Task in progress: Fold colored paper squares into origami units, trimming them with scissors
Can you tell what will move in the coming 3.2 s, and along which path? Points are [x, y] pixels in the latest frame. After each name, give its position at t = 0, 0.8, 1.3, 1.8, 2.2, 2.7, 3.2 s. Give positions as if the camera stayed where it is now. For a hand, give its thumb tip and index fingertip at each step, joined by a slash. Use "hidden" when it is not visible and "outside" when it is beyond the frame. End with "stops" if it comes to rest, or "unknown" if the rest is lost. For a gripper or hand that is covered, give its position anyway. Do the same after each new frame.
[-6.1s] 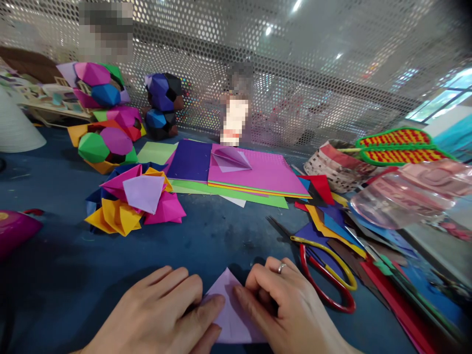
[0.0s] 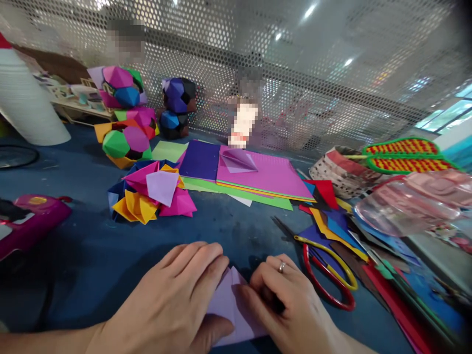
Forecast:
light purple origami paper square: [233, 310] [229, 301] [234, 301] [256, 309] [255, 321] [250, 319] [257, 314]
left hand: [238, 304]/[229, 264] [225, 309]/[231, 258] [223, 310]/[236, 277] unknown
right hand: [246, 281]/[260, 302] [236, 296]/[245, 285] [234, 306]/[243, 285] [255, 314]/[269, 297] [285, 329]/[264, 312] [269, 312]/[262, 323] [282, 304]/[283, 324]

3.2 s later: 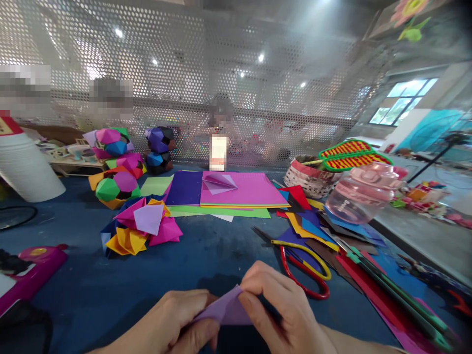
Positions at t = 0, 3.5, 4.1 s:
light purple origami paper square: [229, 309] [224, 283] [220, 315]
left hand: [219, 320]/[213, 347] [194, 254]/[171, 283] [208, 307]/[212, 303]

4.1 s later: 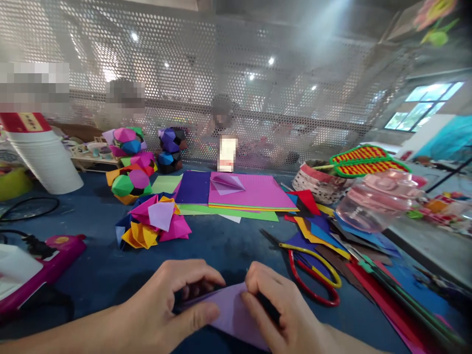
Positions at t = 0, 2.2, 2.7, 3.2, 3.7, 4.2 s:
light purple origami paper square: [231, 312] [227, 269] [221, 271] [215, 275] [220, 286] [224, 284]
right hand: [249, 291]/[255, 308] [254, 284]/[251, 273] [248, 275]/[252, 283] [241, 279]/[241, 280] [240, 284]/[242, 291] [243, 286]/[239, 286]

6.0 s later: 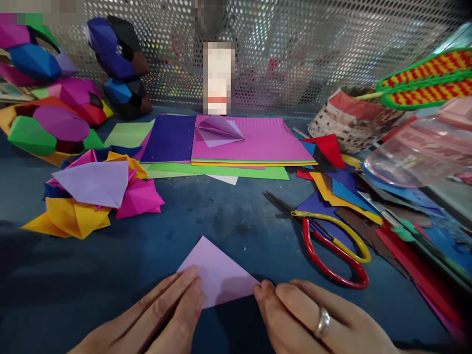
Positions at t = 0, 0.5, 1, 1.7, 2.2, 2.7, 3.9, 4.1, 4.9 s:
light purple origami paper square: [214, 277] [215, 278] [212, 284] [215, 289] [210, 287] [201, 288] [219, 283] [224, 278] outside
right hand: [275, 303]/[249, 303] [298, 311]/[262, 300] [264, 335]/[230, 318] [258, 325]/[240, 319] [261, 323]/[228, 315] [266, 323]/[228, 314] [264, 298]/[247, 247] [249, 299]/[240, 240] [287, 322]/[246, 314]

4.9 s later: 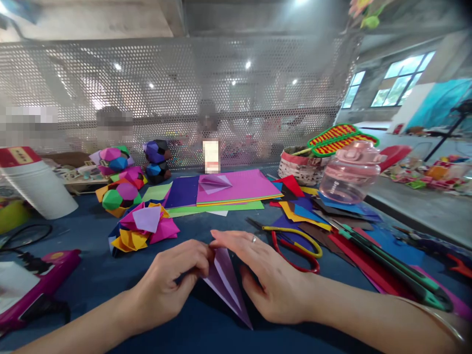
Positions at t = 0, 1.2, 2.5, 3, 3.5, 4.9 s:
light purple origami paper square: [225, 282] [218, 282] [212, 294] [213, 292] [213, 274] [209, 268]
left hand: [196, 266]/[205, 281] [188, 299]/[204, 288] [182, 282]/[205, 279] [201, 317]/[210, 304] [196, 295]/[202, 294] [196, 276]/[185, 293]
right hand: [248, 275]/[213, 238] [232, 295]/[229, 294] [231, 291]/[220, 293] [229, 292]/[222, 294] [225, 279]/[217, 251] [215, 288]/[222, 237]

